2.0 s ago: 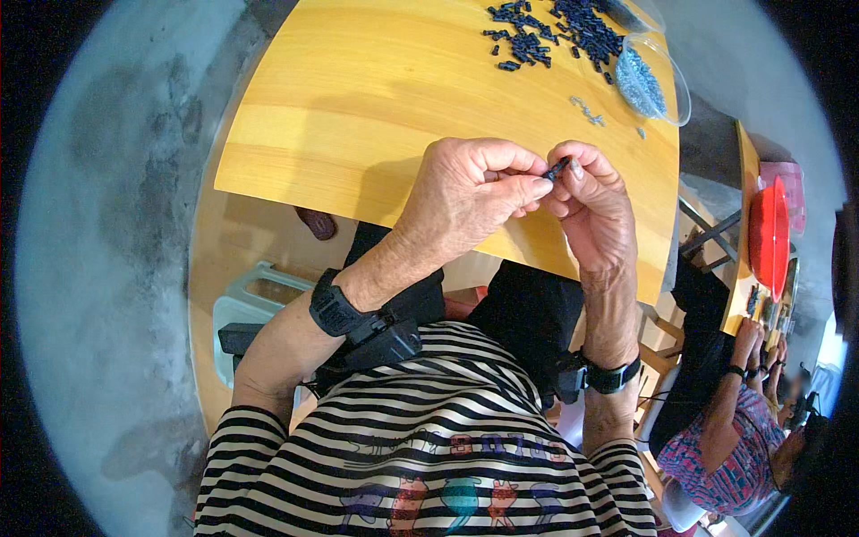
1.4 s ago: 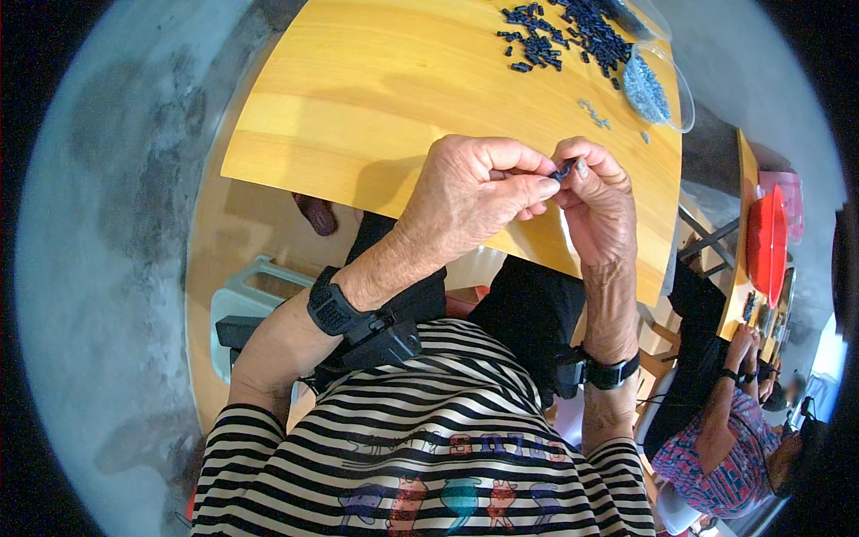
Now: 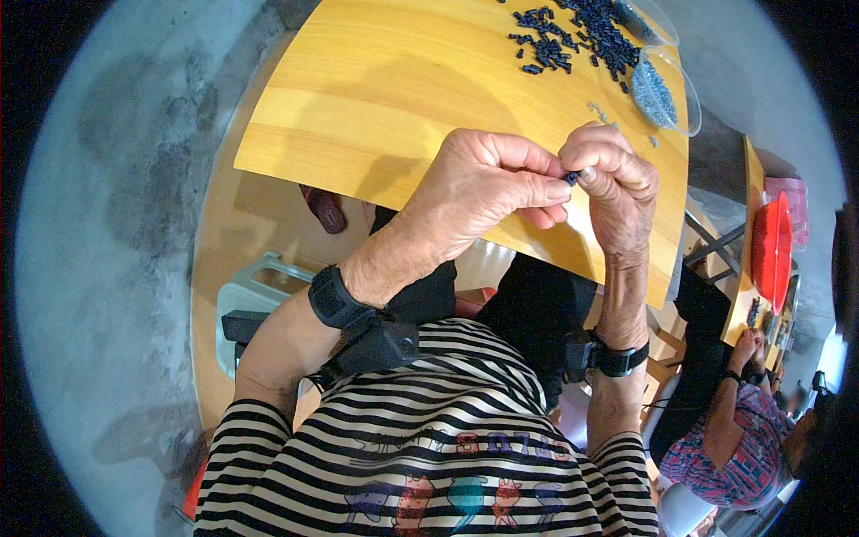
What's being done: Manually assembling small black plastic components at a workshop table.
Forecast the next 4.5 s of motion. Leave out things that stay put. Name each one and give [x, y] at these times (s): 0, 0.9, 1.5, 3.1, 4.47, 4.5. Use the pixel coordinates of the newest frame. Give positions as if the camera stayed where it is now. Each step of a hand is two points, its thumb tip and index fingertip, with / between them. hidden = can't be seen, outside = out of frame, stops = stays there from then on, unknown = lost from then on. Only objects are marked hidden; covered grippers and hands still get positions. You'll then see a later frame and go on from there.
black plastic connector assembly: [570, 177] [577, 150] [560, 139] [543, 130] hidden hidden
left hand: [564, 186]/[565, 180] [570, 163]/[570, 155] [561, 150]/[557, 149] [541, 138]/[534, 126] stops
right hand: [573, 173]/[566, 162] [583, 151]/[572, 135] [571, 148]/[561, 125] [553, 118]/[546, 114] [542, 58]/[491, 69] [541, 59]/[491, 70]

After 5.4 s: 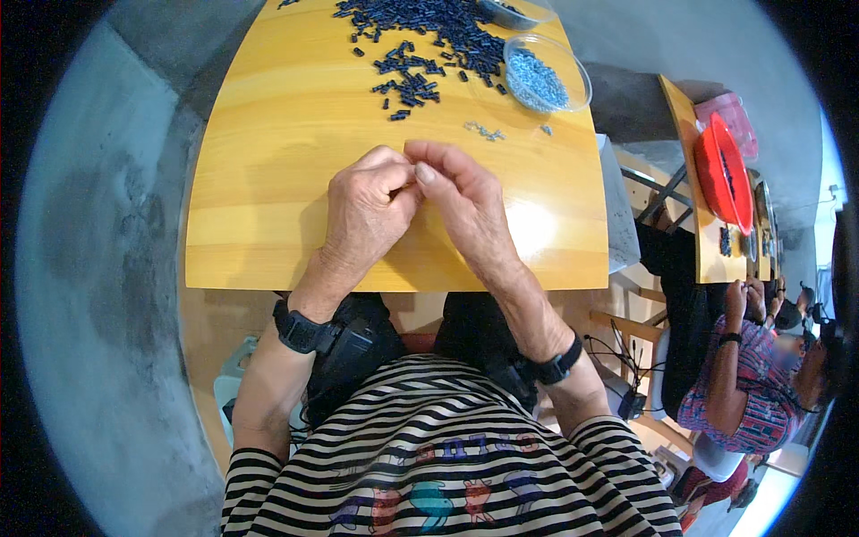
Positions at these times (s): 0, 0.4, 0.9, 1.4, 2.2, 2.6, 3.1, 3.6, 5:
black plastic tube: hidden hidden [400, 120] [401, 118] hidden hidden [445, 163] [423, 186] [424, 222]
tiny gray-blue inserts: hidden hidden hidden hidden hidden hidden [466, 169] [445, 188] [425, 222]
left hand: [423, 183]/[418, 182] [450, 176]/[445, 168] [383, 100]/[381, 96] [403, 123]/[403, 113] [416, 148]/[416, 142] [417, 149]/[417, 140] [434, 165]/[439, 161] [413, 194]/[419, 183] [406, 231]/[412, 219]
right hand: [424, 168]/[412, 156] [618, 191]/[605, 176] [637, 189]/[646, 181] [511, 176]/[506, 158] [485, 133]/[488, 128] [475, 135]/[479, 130] [476, 165]/[462, 168] [459, 189]/[430, 178] [432, 206]/[425, 205]

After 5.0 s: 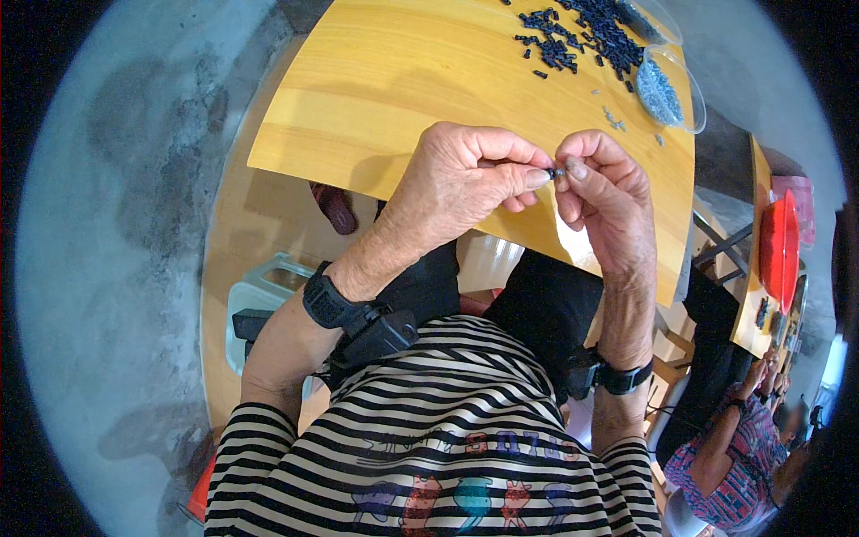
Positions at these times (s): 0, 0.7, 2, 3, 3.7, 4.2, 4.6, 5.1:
black plastic tube: [552, 173] [551, 182] [544, 177] [547, 180] [548, 177] [560, 192] [563, 196] [572, 155]
left hand: [536, 175]/[541, 167] [538, 180]/[539, 180] [532, 179]/[532, 176] [531, 173]/[539, 171] [534, 172]/[544, 169] [542, 187]/[556, 183] [562, 206]/[566, 197] [570, 166]/[570, 164]

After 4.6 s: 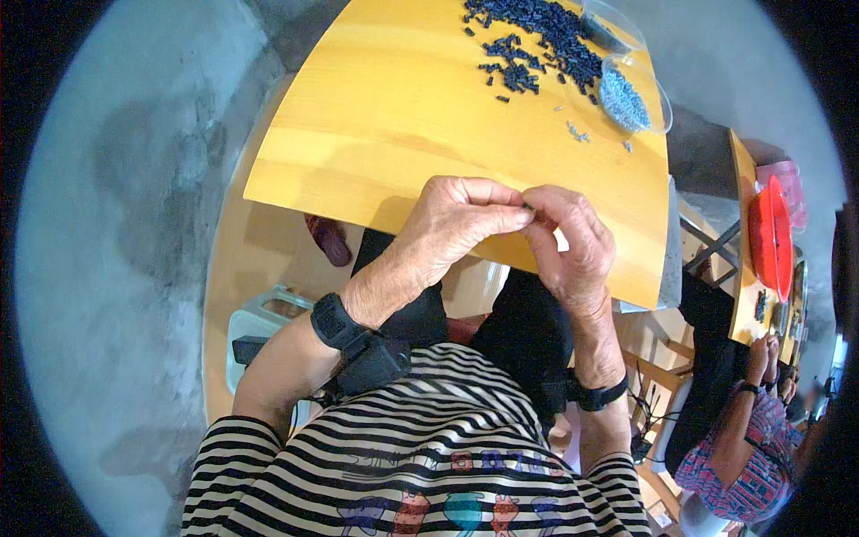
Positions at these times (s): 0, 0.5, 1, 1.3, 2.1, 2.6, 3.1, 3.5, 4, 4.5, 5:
black plastic tube: [528, 207] [536, 168] [541, 137] [540, 139] [554, 144] [551, 179] [545, 186] [501, 170] [490, 158] [508, 172] [489, 148]
left hand: [525, 216]/[532, 208] [534, 179]/[536, 178] [535, 147]/[534, 144] [536, 147]/[536, 146] [547, 149]/[549, 140] [538, 186]/[542, 172] [535, 188]/[539, 178] [484, 174]/[487, 163] [481, 163]/[481, 150] [500, 183]/[503, 168] [483, 161]/[487, 148]
right hand: [534, 218]/[535, 199] [541, 184]/[543, 162] [537, 150]/[547, 127] [539, 149]/[546, 130] [565, 143]/[556, 131] [564, 176]/[553, 164] [560, 181]/[547, 169] [512, 169]/[501, 156] [503, 155]/[498, 144] [520, 168]/[522, 166] [504, 160]/[502, 147]

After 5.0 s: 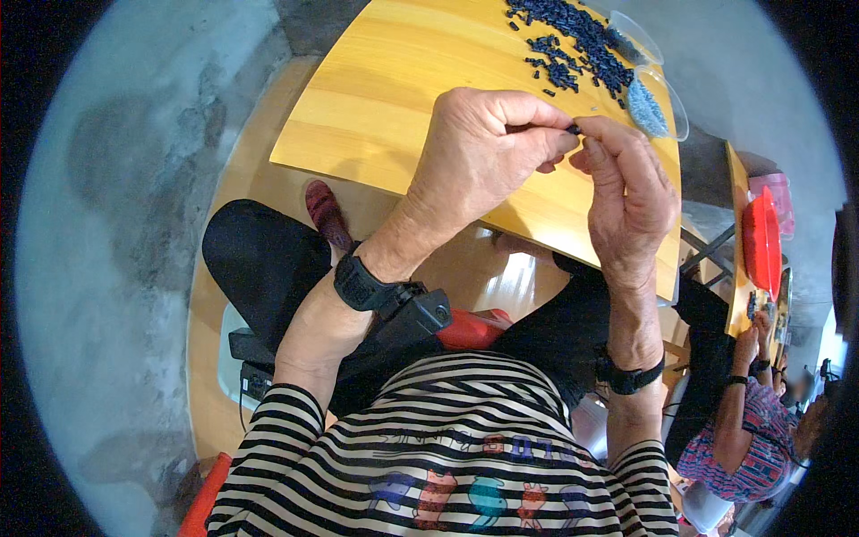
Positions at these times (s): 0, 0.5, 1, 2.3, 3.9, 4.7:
right hand: [585, 142]/[588, 130] [587, 145]/[578, 120] [598, 135]/[584, 121] [593, 135]/[582, 127] [583, 130]/[570, 128] [581, 131]/[579, 125]

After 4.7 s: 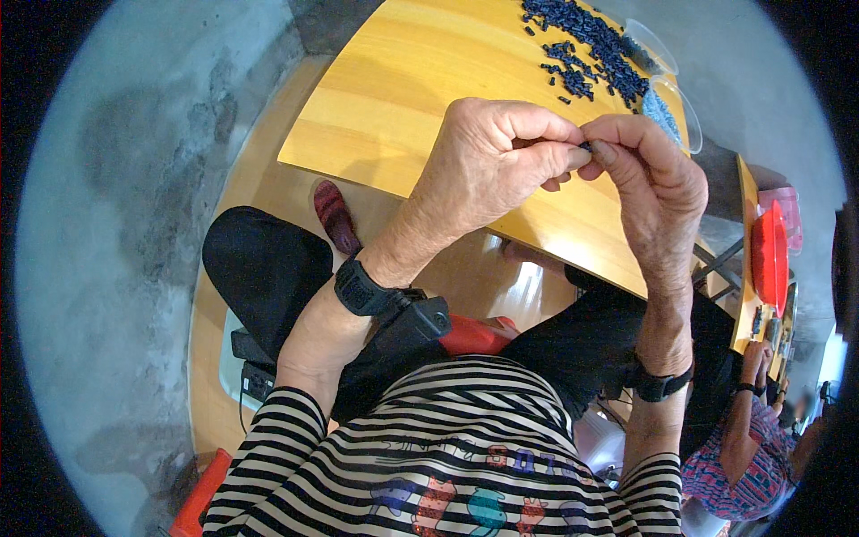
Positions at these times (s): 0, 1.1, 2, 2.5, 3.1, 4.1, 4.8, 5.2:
black plastic tube: [587, 148] [590, 156] [579, 147] [588, 157] [578, 174] [549, 132] stops
short black plastic cap: [564, 99] [564, 99] [564, 99] [564, 99] [564, 99] [562, 102] [584, 128] [589, 126]
left hand: [579, 153]/[580, 144] [586, 161]/[587, 159] [580, 158]/[577, 152] [583, 164]/[584, 154] [576, 180]/[577, 172] [542, 138]/[548, 133] [540, 128]/[553, 141] [541, 130]/[554, 141]
right hand: [597, 144]/[595, 138] [601, 153]/[600, 144] [599, 161]/[595, 150] [609, 154]/[602, 144] [586, 167]/[581, 163] [570, 101]/[573, 97] [590, 123]/[579, 121] [599, 117]/[583, 121]

